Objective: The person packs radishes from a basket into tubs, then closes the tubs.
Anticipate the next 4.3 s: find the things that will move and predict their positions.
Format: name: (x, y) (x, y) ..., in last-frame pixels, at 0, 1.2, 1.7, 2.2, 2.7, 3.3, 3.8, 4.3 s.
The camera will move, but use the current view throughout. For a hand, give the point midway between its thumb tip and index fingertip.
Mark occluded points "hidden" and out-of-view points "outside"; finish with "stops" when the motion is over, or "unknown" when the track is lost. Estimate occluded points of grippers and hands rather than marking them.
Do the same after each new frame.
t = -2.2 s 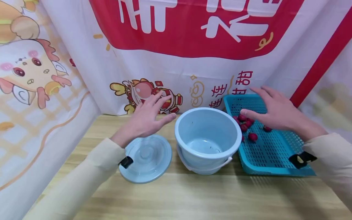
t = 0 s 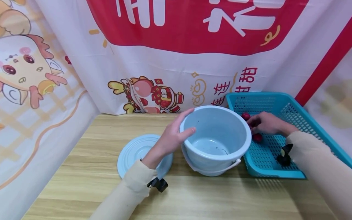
red radish: hidden (212, 112) (211, 117) (211, 120) (211, 120) hidden hidden (224, 148)
right hand: (244, 127) (209, 111) (207, 117) (206, 120) (206, 120) (208, 117) (226, 102) (246, 106)

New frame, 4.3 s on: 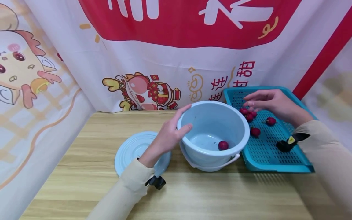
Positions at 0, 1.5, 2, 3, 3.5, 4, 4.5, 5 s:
red radish: (255, 132) (254, 132) (249, 118) (215, 107) (209, 112) (209, 114) (209, 114) (208, 123)
right hand: (243, 101) (248, 130) (245, 117) (212, 106) (206, 113) (206, 115) stops

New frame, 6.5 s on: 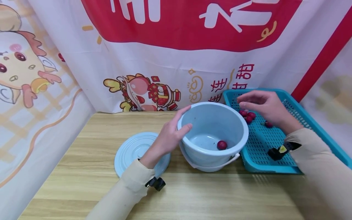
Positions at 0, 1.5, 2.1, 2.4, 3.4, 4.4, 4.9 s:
red radish: hidden hidden hidden (250, 120) (241, 100) (210, 113) (210, 115)
right hand: (236, 101) (239, 132) (238, 130) (237, 124) (238, 98) (208, 114) (207, 117)

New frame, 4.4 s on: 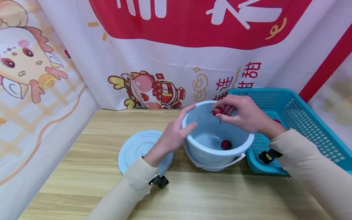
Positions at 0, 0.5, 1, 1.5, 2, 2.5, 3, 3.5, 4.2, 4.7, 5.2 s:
red radish: (218, 112) (218, 113) (218, 113) (218, 114) (204, 138) stops
right hand: (213, 113) (212, 116) (212, 115) (212, 114) (213, 114) (217, 106) (249, 95) (254, 109) (253, 116) (252, 119) (250, 121)

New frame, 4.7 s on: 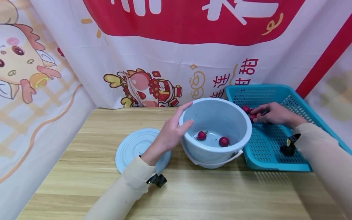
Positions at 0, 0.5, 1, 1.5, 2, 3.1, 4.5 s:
red radish: (252, 117) (253, 118) (253, 119) (252, 108) (250, 95) (218, 100) (214, 107)
right hand: (249, 116) (247, 118) (248, 119) (248, 107) (246, 95) (214, 101) (210, 108)

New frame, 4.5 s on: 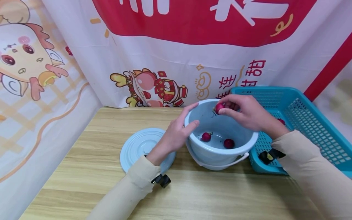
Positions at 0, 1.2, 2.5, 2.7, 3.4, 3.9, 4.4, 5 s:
red radish: (220, 108) (219, 110) (221, 137) stops
red radish: (281, 122) (281, 122) (281, 122) (281, 122) (281, 122) (281, 122) (281, 122) (273, 123)
right hand: (216, 109) (215, 111) (218, 110) (220, 108) (256, 99) (268, 102) (267, 111) (271, 118)

